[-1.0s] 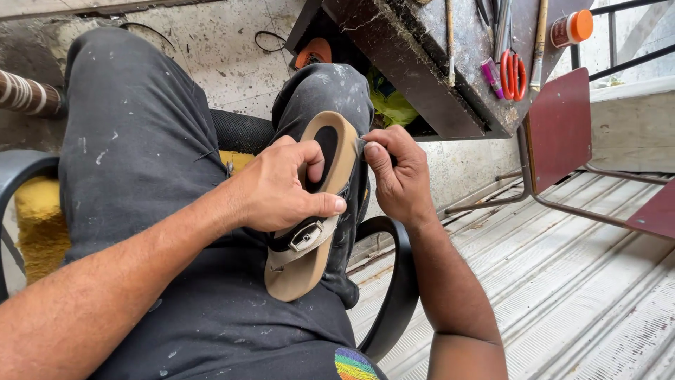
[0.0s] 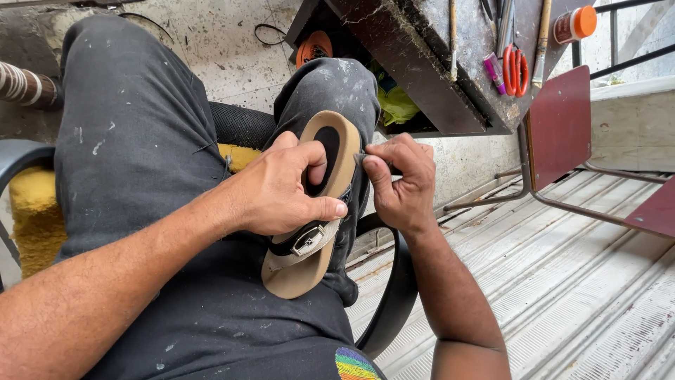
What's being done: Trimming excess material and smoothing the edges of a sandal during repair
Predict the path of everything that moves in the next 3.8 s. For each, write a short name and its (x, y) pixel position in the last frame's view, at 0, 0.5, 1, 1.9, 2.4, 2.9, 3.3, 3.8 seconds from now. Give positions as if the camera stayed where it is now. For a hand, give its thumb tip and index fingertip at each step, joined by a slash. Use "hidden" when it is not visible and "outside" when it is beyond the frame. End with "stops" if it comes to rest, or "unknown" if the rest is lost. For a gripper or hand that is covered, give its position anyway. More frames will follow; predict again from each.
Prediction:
tan sandal with buckle strap: (313, 205) (314, 206) (311, 208) (312, 208) (314, 207) (304, 204) (274, 178) (302, 199)
small trimming knife: (378, 164) (376, 168) (375, 176) (374, 186) (375, 189) (377, 208) (370, 206) (349, 179)
left hand: (341, 215)/(316, 189) (340, 216)/(315, 191) (336, 218)/(313, 192) (337, 218)/(316, 191) (339, 221)/(318, 193) (317, 202)/(305, 180) (290, 160)/(267, 151) (314, 202)/(287, 181)
right hand: (366, 159)/(365, 148) (365, 163)/(363, 152) (362, 175)/(362, 162) (363, 184)/(361, 170) (362, 188)/(360, 177) (383, 206)/(364, 201) (345, 220)/(343, 192) (323, 194)/(325, 183)

